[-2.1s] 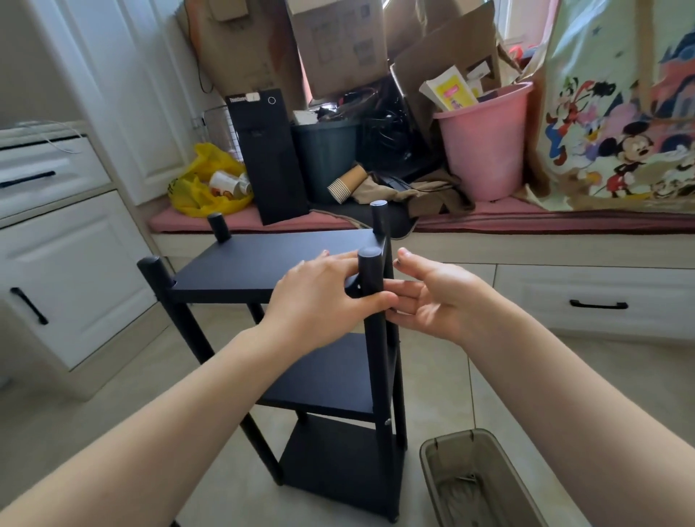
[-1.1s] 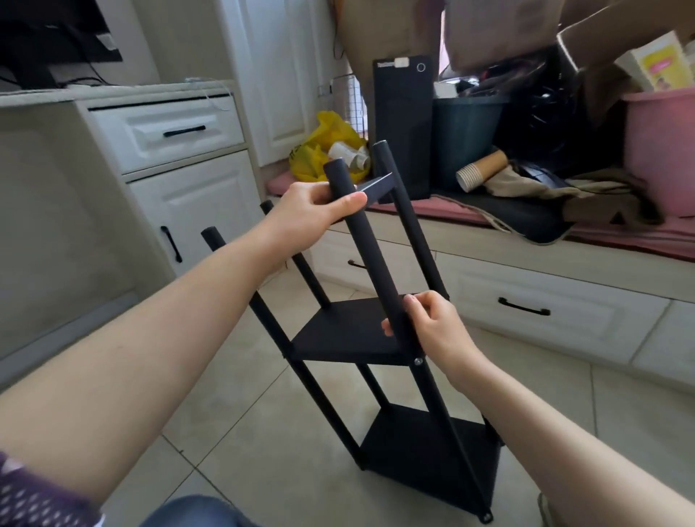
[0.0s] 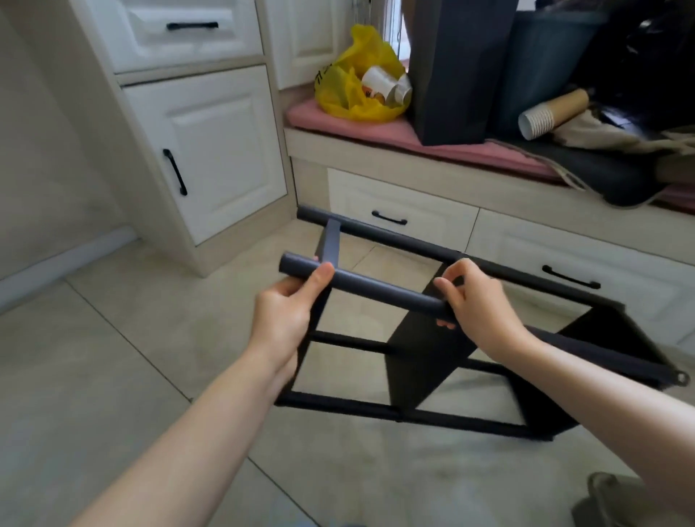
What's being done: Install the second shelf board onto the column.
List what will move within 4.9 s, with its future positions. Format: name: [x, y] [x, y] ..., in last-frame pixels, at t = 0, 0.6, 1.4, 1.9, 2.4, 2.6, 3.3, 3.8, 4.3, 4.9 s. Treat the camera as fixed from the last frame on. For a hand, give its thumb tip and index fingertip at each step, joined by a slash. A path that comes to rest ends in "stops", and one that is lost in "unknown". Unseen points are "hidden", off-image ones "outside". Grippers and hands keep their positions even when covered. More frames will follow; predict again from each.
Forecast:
black three-tier shelf rack: [429, 348] [453, 380] [446, 372] [438, 363] [440, 348] [439, 346] [440, 371] [446, 355] stops
left hand: [332, 266]/[330, 273] [353, 382]/[343, 363] [351, 415]/[343, 383] [356, 403]/[328, 400] [356, 409]/[331, 386] [359, 412]/[357, 359] [358, 408]/[360, 363] [357, 413]/[358, 366] [360, 419]/[359, 371] [364, 421]/[360, 377]
right hand: [436, 277]/[442, 280] [434, 345]/[441, 347] [341, 319]/[347, 322] [336, 315]/[344, 319] [335, 326]/[343, 328] [338, 318]/[343, 321] [372, 332]/[378, 336] [355, 394]/[356, 397] [352, 400]/[347, 403] [352, 409]/[351, 412]

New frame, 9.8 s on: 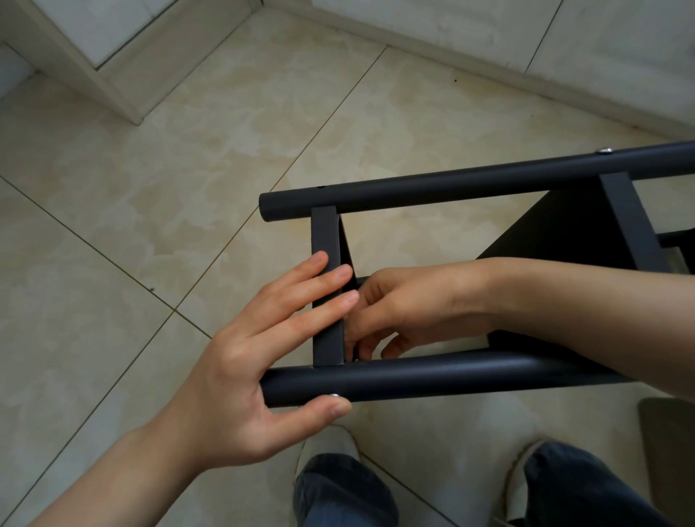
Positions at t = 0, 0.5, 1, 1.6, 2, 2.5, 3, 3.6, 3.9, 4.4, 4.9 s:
black three-tier shelf rack: [556, 244] [556, 246] [558, 248] [558, 248] [558, 249] [558, 249] [558, 246] [587, 258] [597, 313] [610, 316] [662, 249]
left hand: [357, 373]/[349, 288] [357, 375]/[347, 286] [358, 374]/[348, 288] [358, 374]/[350, 290] [358, 374]/[350, 290] [355, 376]/[349, 289] [358, 373]/[349, 290] [351, 379]/[330, 264] [360, 355]/[310, 288] [320, 316]/[292, 249] [315, 86]/[301, 55]
right hand: [334, 338]/[333, 362] [340, 343]/[335, 362] [334, 340]/[336, 361] [333, 341]/[335, 361] [334, 342]/[338, 363] [335, 344]/[342, 362] [340, 349]/[340, 368] [405, 323]/[391, 330] [516, 330]/[484, 309] [594, 310]/[508, 277] [690, 199]/[608, 123]

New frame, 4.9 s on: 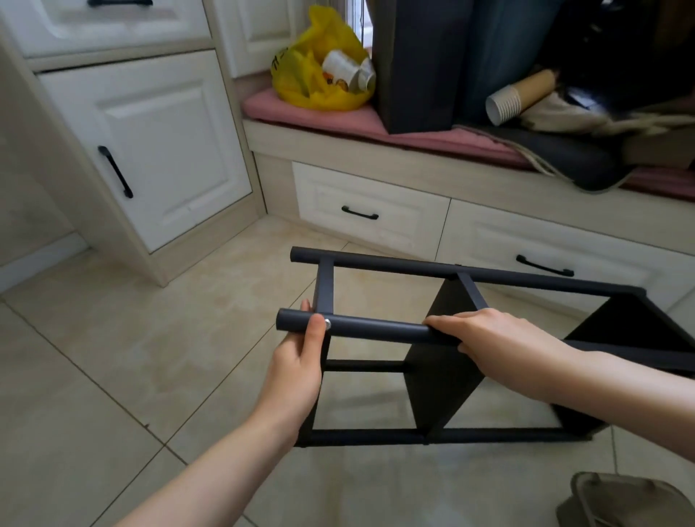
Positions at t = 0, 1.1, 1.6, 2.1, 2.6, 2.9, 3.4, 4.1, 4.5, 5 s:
black three-tier shelf rack: [443, 364] [489, 335] [510, 374] [533, 385] [570, 375] [570, 381] [596, 415] [610, 439] [621, 432] [625, 432]
left hand: [314, 312]/[305, 289] [520, 34]/[509, 47] [559, 132]/[550, 93] [594, 147]/[568, 96] [459, 163]/[484, 100] [443, 186]/[492, 119] [507, 236]/[521, 179] outside outside outside
right hand: [465, 344]/[422, 315] [505, 317]/[499, 302] [598, 266]/[597, 226] [623, 286]/[627, 252] [655, 332]/[677, 300] [630, 361]/[656, 326] [632, 389]/[666, 351] [662, 377]/[662, 345] [669, 379]/[682, 354] [680, 378]/[691, 361]

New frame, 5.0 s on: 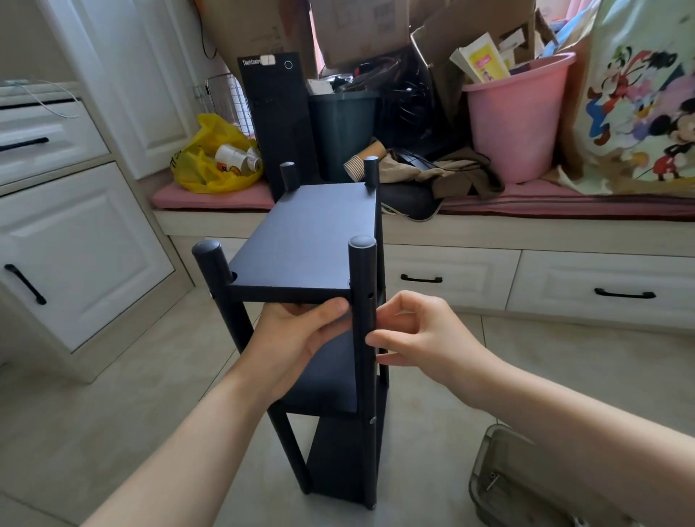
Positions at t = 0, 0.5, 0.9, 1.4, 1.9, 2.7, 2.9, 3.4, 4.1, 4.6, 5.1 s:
black three-tier shelf rack: [329, 372] [328, 378] [330, 375] [330, 376] [333, 381] [347, 370] [347, 366] [349, 361] [338, 371] [321, 381] [319, 377]
translucent brown plastic container: [543, 484] [543, 484] [543, 484] [547, 500] [480, 492] [450, 503] stops
silver bolt: [492, 481] [492, 481] [492, 481] [492, 481] [492, 481] [492, 481] hidden hidden hidden [394, 420] [373, 303]
left hand: [346, 299]/[353, 272] [340, 299]/[347, 276] [341, 300]/[352, 278] [345, 299]/[353, 280] [345, 300]/[355, 285] [346, 299]/[353, 288] [344, 300]/[353, 290] [345, 302]/[352, 291] [344, 299]/[354, 287] [338, 299]/[351, 282] [331, 302]/[348, 289]
right hand: [365, 336]/[372, 326] [365, 338]/[365, 328] [456, 425]/[457, 419] [489, 512]/[491, 507] outside [438, 514]/[428, 509] [411, 507]/[406, 493] [423, 506]/[406, 480] [420, 499]/[415, 488] [399, 431]/[403, 426] [380, 325]/[387, 321]

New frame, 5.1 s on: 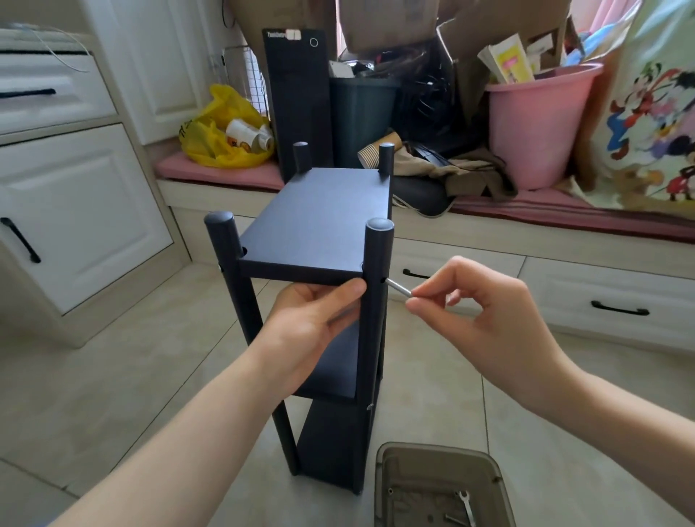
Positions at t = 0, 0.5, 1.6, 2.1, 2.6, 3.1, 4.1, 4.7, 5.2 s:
silver bolt: [400, 288] [392, 287] [380, 284] [384, 281] stops
left hand: [359, 283]/[372, 272] [360, 280]/[375, 271] [362, 273]/[376, 262] [359, 275]/[374, 265] [360, 276]/[374, 266] [360, 274]/[377, 266] [358, 275]/[377, 268] [360, 276]/[373, 266] [391, 288]/[379, 272]
right hand: [408, 309]/[418, 306] [393, 304]/[405, 302] [375, 286]/[390, 282] [378, 289]/[387, 285] [383, 290]/[391, 287] [382, 291]/[389, 286] [379, 286]/[388, 289] [384, 277]/[394, 276] [396, 277]/[391, 280]

